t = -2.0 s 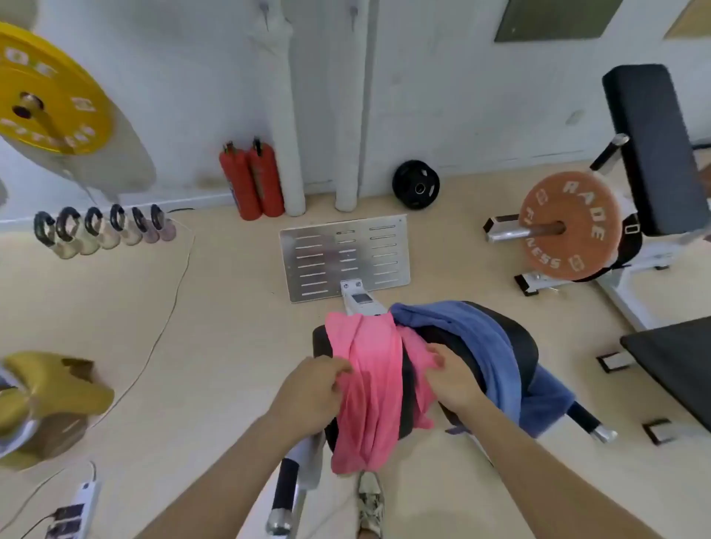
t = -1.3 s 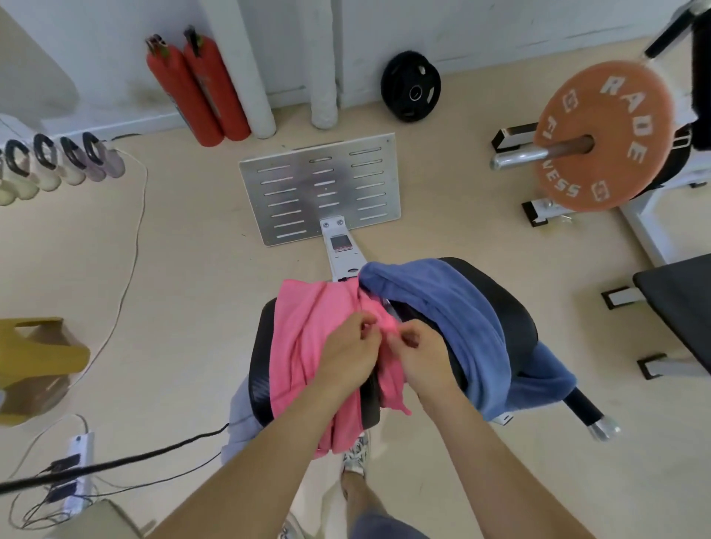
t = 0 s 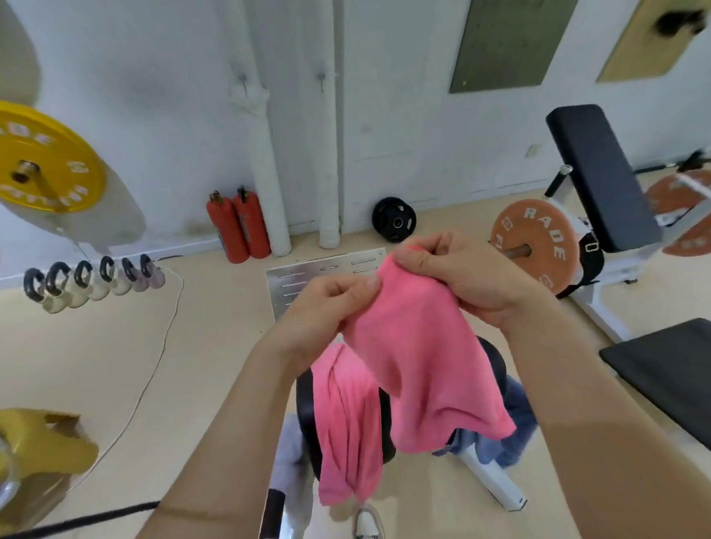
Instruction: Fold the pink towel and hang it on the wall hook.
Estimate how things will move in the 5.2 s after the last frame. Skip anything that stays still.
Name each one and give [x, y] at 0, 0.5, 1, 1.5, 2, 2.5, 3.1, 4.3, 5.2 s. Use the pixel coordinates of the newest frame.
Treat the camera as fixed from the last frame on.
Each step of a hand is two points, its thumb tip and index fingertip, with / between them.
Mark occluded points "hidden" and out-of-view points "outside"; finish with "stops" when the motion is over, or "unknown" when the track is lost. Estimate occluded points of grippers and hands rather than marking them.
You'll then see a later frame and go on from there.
pink towel: [428, 353] [282, 370] [319, 259] [361, 339] [345, 315] [338, 298] [340, 327] [337, 305] [330, 304]
left hand: [385, 281]/[389, 307] [238, 276]/[232, 275] [210, 266]/[209, 268] [267, 370]/[264, 386] [224, 338]/[222, 322] [295, 293]/[290, 300] [303, 311]/[284, 280] [330, 286]/[335, 280] [323, 271]/[329, 262]
right hand: [392, 257]/[384, 271] [371, 315]/[382, 321] [413, 234]/[406, 229] [446, 343]/[442, 342] [453, 285]/[447, 295] [411, 294]/[401, 300] [371, 297]/[361, 291] [335, 275]/[329, 273] [333, 271]/[329, 256]

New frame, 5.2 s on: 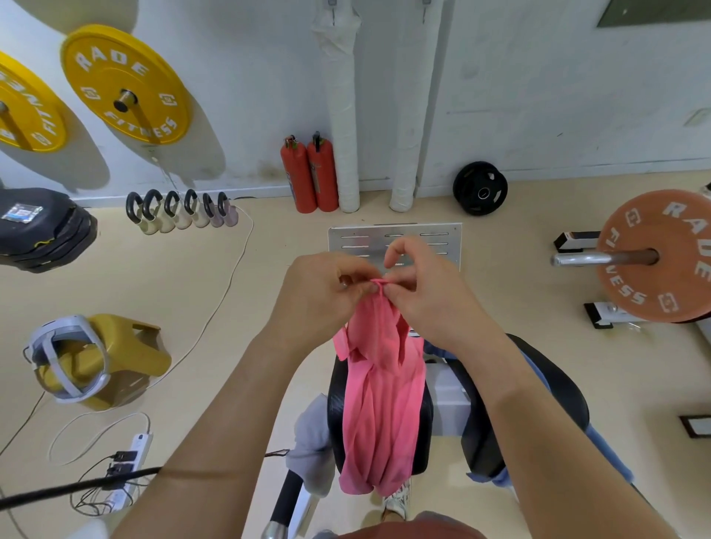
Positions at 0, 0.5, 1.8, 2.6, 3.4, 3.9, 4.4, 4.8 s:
pink towel: [375, 328] [358, 287] [422, 371] [423, 380] [424, 369] [432, 342] [395, 337] [408, 362]
left hand: [374, 282]/[384, 272] [273, 229]/[281, 214] [343, 393]/[343, 392] [341, 416]/[353, 404] [351, 387]/[350, 372] [363, 324]/[366, 305] [350, 300]/[370, 300] [385, 345]/[383, 366]
right hand: [387, 284]/[385, 268] [469, 302]/[449, 301] [518, 422]/[512, 408] [515, 439]/[513, 425] [498, 413]/[505, 401] [489, 322]/[488, 304] [483, 357]/[476, 345] [446, 327]/[445, 320]

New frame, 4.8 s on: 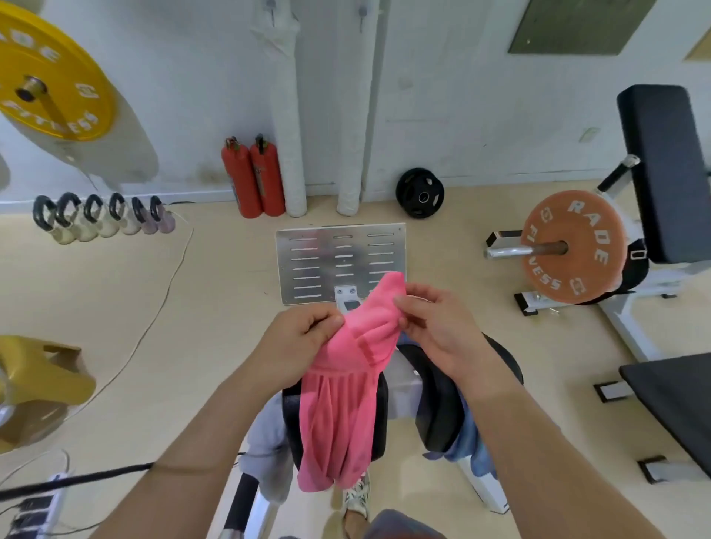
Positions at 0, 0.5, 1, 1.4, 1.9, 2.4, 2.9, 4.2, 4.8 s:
pink towel: [362, 333] [351, 333] [321, 312] [285, 296] [300, 288] [303, 292] [324, 299] [322, 317] [337, 287]
left hand: [339, 318]/[338, 338] [335, 259]/[346, 245] [296, 223]/[297, 208] [264, 204]/[264, 191] [240, 203]/[243, 199] [240, 208]/[240, 207] [301, 254]/[302, 252] [301, 246]/[298, 248] [278, 238]/[284, 230]
right hand: [396, 298]/[394, 292] [351, 258]/[349, 254] [349, 257]/[341, 245] [343, 312]/[365, 315] [366, 279]/[360, 279] [369, 272]/[379, 281] [394, 249]/[409, 238] [314, 273]/[310, 272] [401, 254]/[375, 244]

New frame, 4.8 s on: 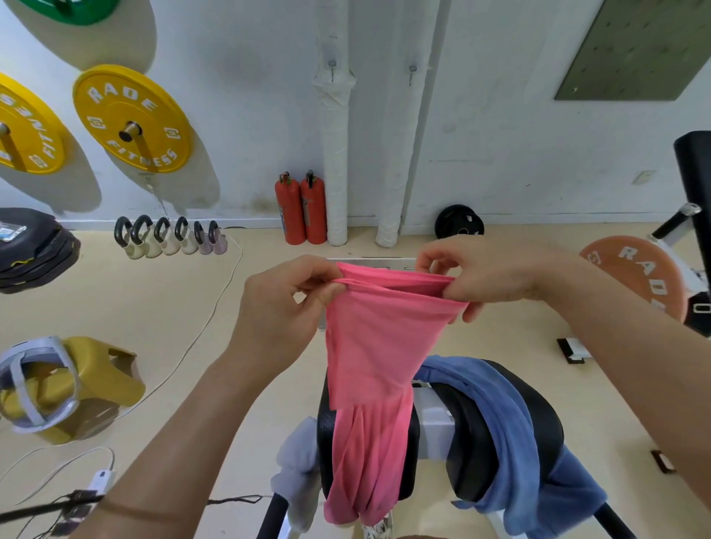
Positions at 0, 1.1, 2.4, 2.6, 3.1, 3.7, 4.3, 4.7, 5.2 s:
pink towel: [383, 328] [392, 281] [376, 412] [375, 410] [370, 412] [366, 381] [365, 406] [370, 366] [340, 339]
left hand: [337, 282]/[343, 277] [347, 302]/[354, 295] [355, 449]/[360, 425] [371, 442]/[374, 431] [363, 457]/[371, 423] [312, 412]/[313, 380] [298, 410]/[299, 413] [301, 341]/[305, 342] [303, 363]/[339, 311]
right hand: [442, 302]/[419, 291] [437, 308]/[443, 303] [390, 466]/[413, 433] [383, 460]/[403, 426] [392, 380]/[387, 377] [428, 355]/[432, 343] [430, 376]/[431, 372] [436, 333]/[439, 342] [338, 292]/[337, 290]

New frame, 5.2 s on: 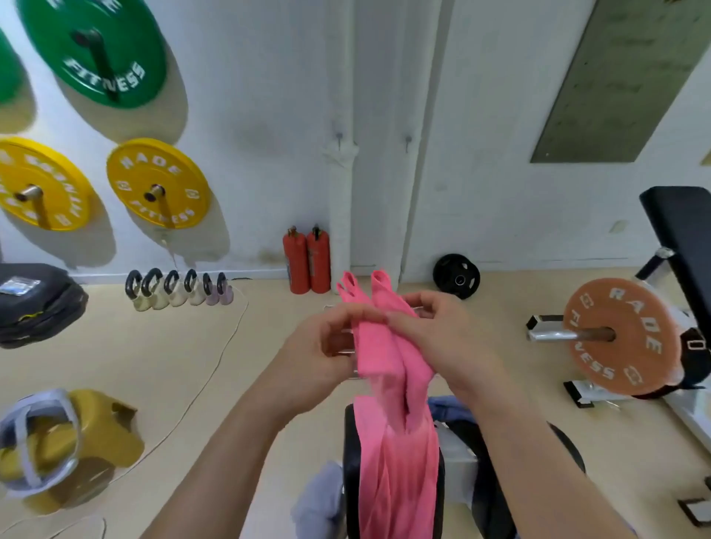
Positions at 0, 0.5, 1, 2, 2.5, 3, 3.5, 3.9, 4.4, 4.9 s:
pink towel: [389, 350] [368, 373] [320, 365] [65, 336] [71, 255] [215, 160] [261, 137] [314, 99] [335, 52] [330, 18]
left hand: [359, 371]/[387, 326] [343, 345]/[339, 332] [341, 311]/[330, 303] outside [8, 204]/[0, 193] [160, 111]/[169, 103] [248, 84]/[242, 100] [295, 65]/[290, 66] outside outside
right hand: [383, 312]/[384, 309] [340, 338]/[349, 266] [320, 320]/[329, 255] [66, 308]/[59, 277] [2, 196]/[57, 187] [210, 115]/[200, 106] [250, 85]/[243, 69] [324, 57]/[314, 42] [330, 3]/outside outside

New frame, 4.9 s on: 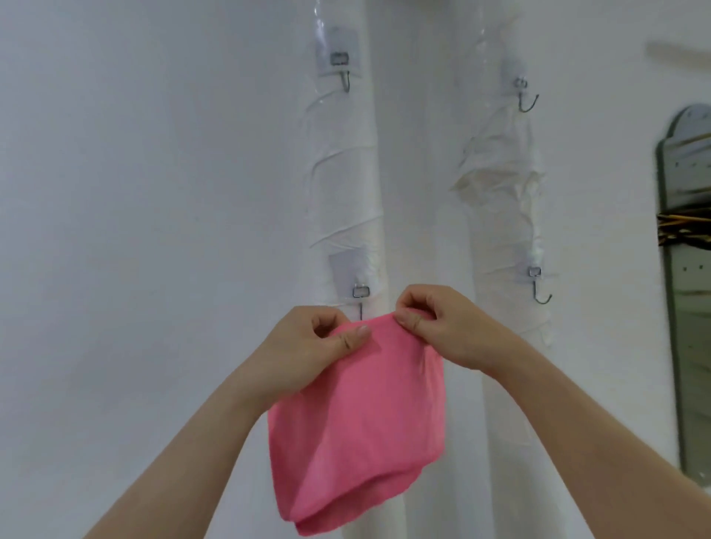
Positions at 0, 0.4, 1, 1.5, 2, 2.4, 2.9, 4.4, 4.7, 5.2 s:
pink towel: [355, 420] [371, 367] [376, 405] [366, 389] [376, 384] [362, 369] [362, 369] hidden hidden hidden
left hand: [377, 329]/[357, 347] [354, 307]/[355, 300] [358, 358]/[364, 320] [334, 379]/[352, 340] [351, 405]/[357, 340] [464, 480]/[474, 470] outside unknown
right hand: [392, 310]/[400, 324] [396, 306]/[401, 314] [354, 340]/[353, 320] [357, 348]/[363, 311] [377, 354]/[385, 318] [473, 419]/[461, 373] outside unknown

